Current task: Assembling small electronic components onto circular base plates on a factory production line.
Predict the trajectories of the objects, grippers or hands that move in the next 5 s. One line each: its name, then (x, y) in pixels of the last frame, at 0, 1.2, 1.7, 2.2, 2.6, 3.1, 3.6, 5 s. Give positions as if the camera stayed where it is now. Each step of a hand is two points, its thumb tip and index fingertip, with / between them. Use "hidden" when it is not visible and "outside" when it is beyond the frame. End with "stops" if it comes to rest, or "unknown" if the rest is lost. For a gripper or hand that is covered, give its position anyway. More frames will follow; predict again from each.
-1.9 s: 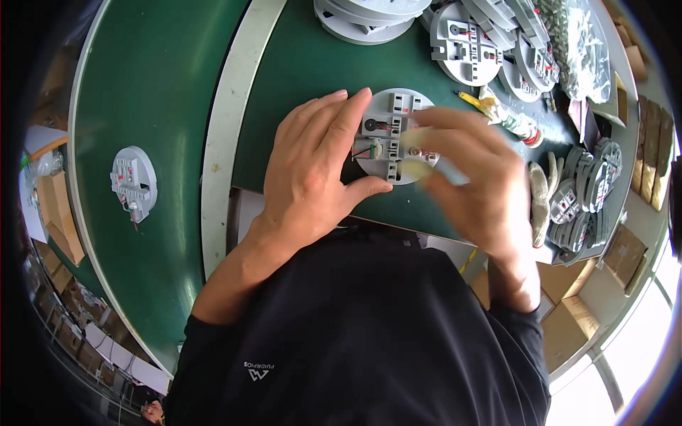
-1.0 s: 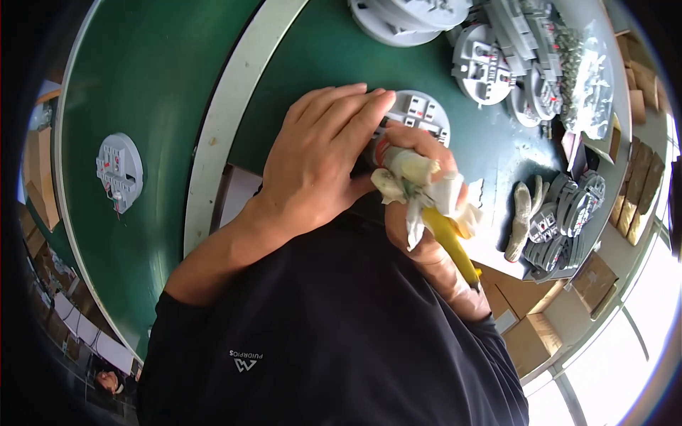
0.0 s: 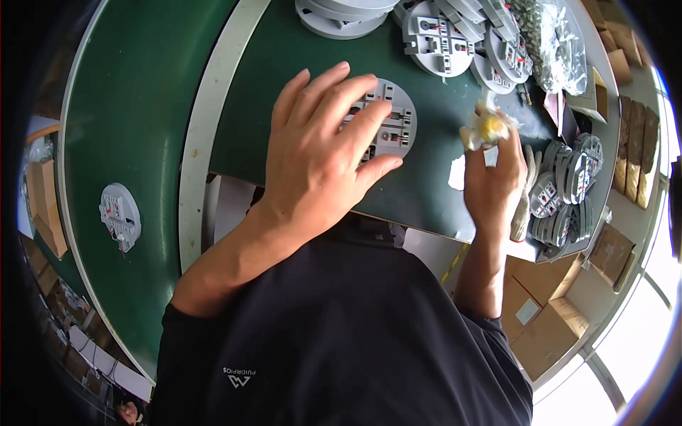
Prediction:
glue tube with yellow nozzle: (489, 128) (486, 111) stops
round grey base plate: (378, 122) (388, 133) (363, 98) (357, 94) (353, 95) (343, 96) (346, 74) outside
round grey base plate: hidden outside outside outside outside outside outside (349, 96)
left hand: (377, 157)/(385, 107) (365, 151)/(368, 118) (336, 68)/(335, 91) (326, 58)/(333, 90) (323, 59)/(328, 91) (296, 62)/(307, 92) (302, 56)/(320, 69) (309, 80)/(292, 92)
right hand: (468, 140)/(486, 107) (452, 135)/(462, 59) (556, 34)/(555, 25) (597, 217)/(593, 209) (413, 425)/(452, 417) (388, 316)/(410, 293) (440, 129)/(437, 113) (383, 118)/(384, 105)

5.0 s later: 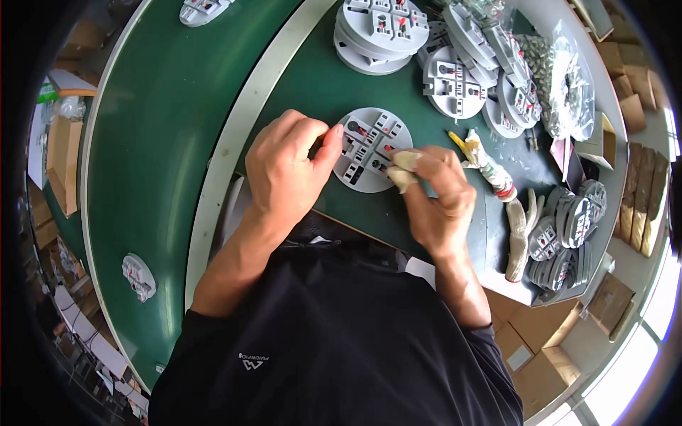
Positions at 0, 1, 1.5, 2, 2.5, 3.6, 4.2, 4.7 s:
glue tube with yellow nozzle: (487, 166) (487, 166) (487, 166) (487, 166) (487, 166) (487, 166) (487, 166) (511, 141)
round grey base plate: (371, 149) (395, 129) (373, 105) (396, 119) (404, 132) (402, 76) (377, 37) (382, 23)
small motor with wires: hidden hidden outside (433, 190) (367, 164) (377, 136) (370, 119) (378, 111)
left hand: (336, 131)/(319, 141) (362, 196)/(353, 124) (365, 212)/(361, 133) (361, 194)/(366, 96) (364, 182)/(379, 92) (382, 171)/(389, 84) (373, 155)/(376, 63) (376, 152)/(383, 62)
right hand: (400, 173)/(401, 161) outside outside (438, 203)/(442, 171) (395, 171)/(390, 150) (401, 149)/(392, 136) (437, 137)/(439, 104) (474, 144)/(490, 109)

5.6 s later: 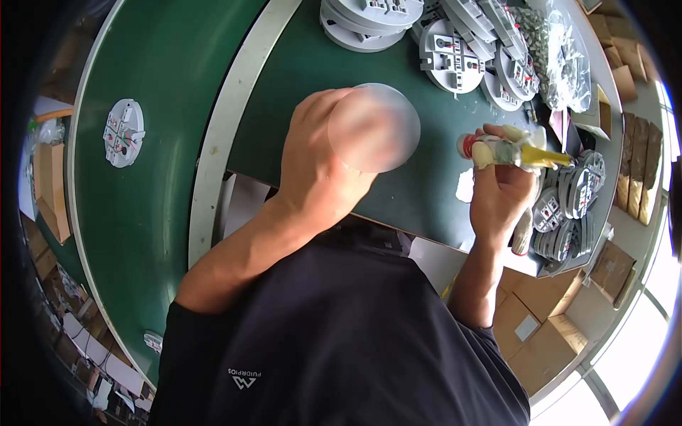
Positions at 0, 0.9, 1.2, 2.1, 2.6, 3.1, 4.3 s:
glue tube with yellow nozzle: (506, 152) (473, 158) (495, 118) stops
round grey base plate: (376, 128) (387, 112) (390, 100) (406, 100) (411, 92) (459, 112) (397, 47)
left hand: (381, 155)/(387, 125) (384, 144)/(392, 116) (389, 134)/(392, 123) (396, 126)/(396, 118) (399, 121)/(400, 114) (415, 155)/(426, 116) (359, 36)/(358, 55)
right hand: (475, 148)/(495, 127) (435, 148)/(457, 115) (490, 147)/(523, 105) (373, 147)/(414, 71) (371, 149)/(411, 64) (413, 175)/(446, 68) (513, 133)/(515, 113)

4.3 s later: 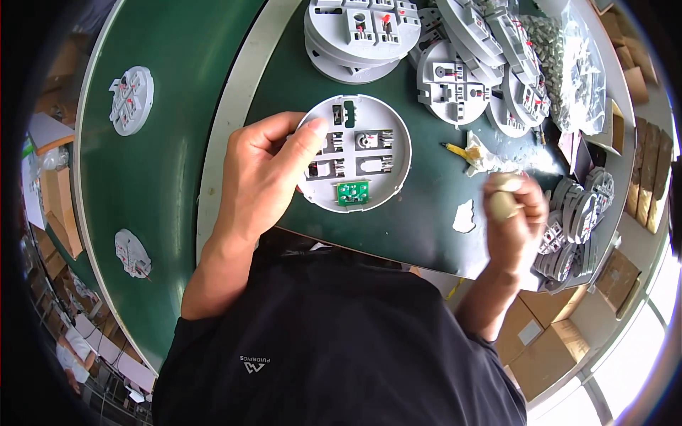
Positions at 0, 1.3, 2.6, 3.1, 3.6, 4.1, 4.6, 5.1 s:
round grey base plate: (353, 153) (165, 88) stops
round grey base plate: (131, 100) (121, 152) (371, 183) (372, 173) (368, 170) (379, 170) (371, 152) (377, 140)
small motor with wires: hidden hidden hidden outside (491, 107) (432, 193) (346, 175) (354, 162)
left hand: (321, 123)/(327, 135) (150, 72)/(131, 64) (333, 162)/(332, 150) (361, 217)/(349, 141) (356, 218)/(353, 135) (348, 195)/(358, 112) (362, 191)/(352, 92) (366, 185)/(363, 93)
right hand: (499, 197)/(502, 175) (462, 177)/(462, 167) (376, 208)/(380, 197) outside (486, 127)/(498, 79) (427, 203)/(434, 183) (371, 187)/(356, 171) (379, 176)/(365, 165)

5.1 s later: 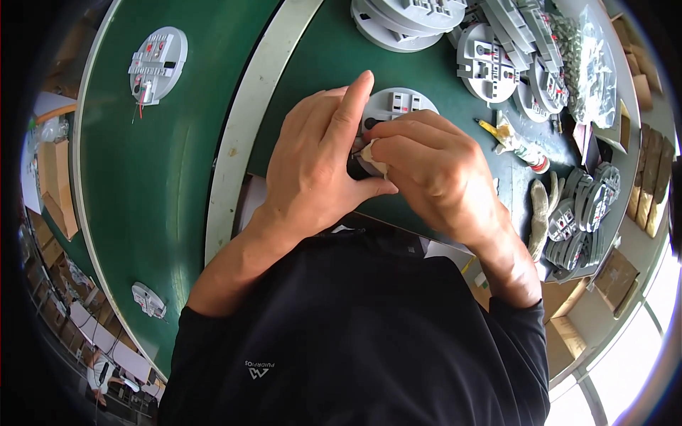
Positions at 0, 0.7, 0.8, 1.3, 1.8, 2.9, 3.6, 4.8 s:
glue tube with yellow nozzle: (517, 145) (535, 153) (514, 173) (499, 161) (524, 157) stops
round grey base plate: (394, 122) (402, 130) (404, 130) (405, 125) (407, 121) (412, 116) (415, 119) (375, 92)
small motor with wires: (365, 152) (378, 140) (381, 138) (385, 131) (388, 124) hidden hidden hidden
left hand: (379, 179)/(372, 73) (385, 177)/(379, 73) (383, 175)/(378, 74) (385, 166)/(383, 71) (388, 162)/(391, 67) (401, 148)/(401, 64) (424, 120)/(420, 117) (357, 49)/(353, 68)
right hand: (394, 168)/(378, 154) (509, 163)/(526, 136) (462, 172)/(494, 129) (455, 156)/(473, 119) (437, 145)/(436, 129) (435, 143)/(447, 108) (394, 147)/(440, 74) (599, 79)/(600, 72)

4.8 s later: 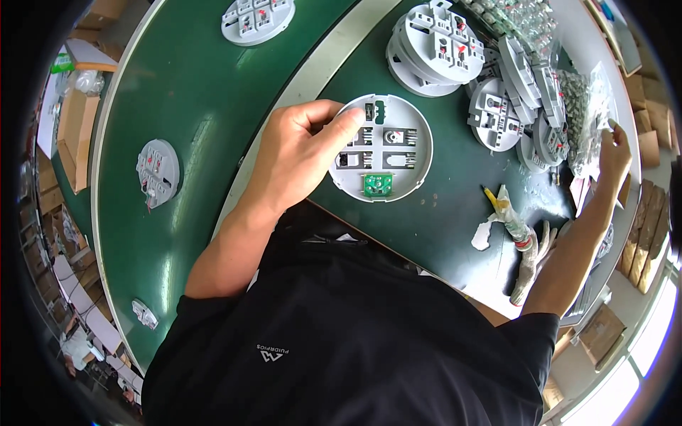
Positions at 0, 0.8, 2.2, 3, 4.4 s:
round grey base plate: (379, 148) (373, 149) outside stops
round grey base plate: (258, 17) (258, 17) (418, 159) (423, 165) (429, 165)
small motor with wires: hidden hidden hidden outside (462, 215)
left hand: (359, 114)/(356, 129) (357, 111)/(356, 123) (368, 146)/(381, 128) (370, 167)/(386, 137) (389, 193)/(414, 113)
right hand: (608, 130)/(610, 122) (454, 171)/(460, 156) (421, 179)/(429, 170) outside (449, 224)/(462, 202)

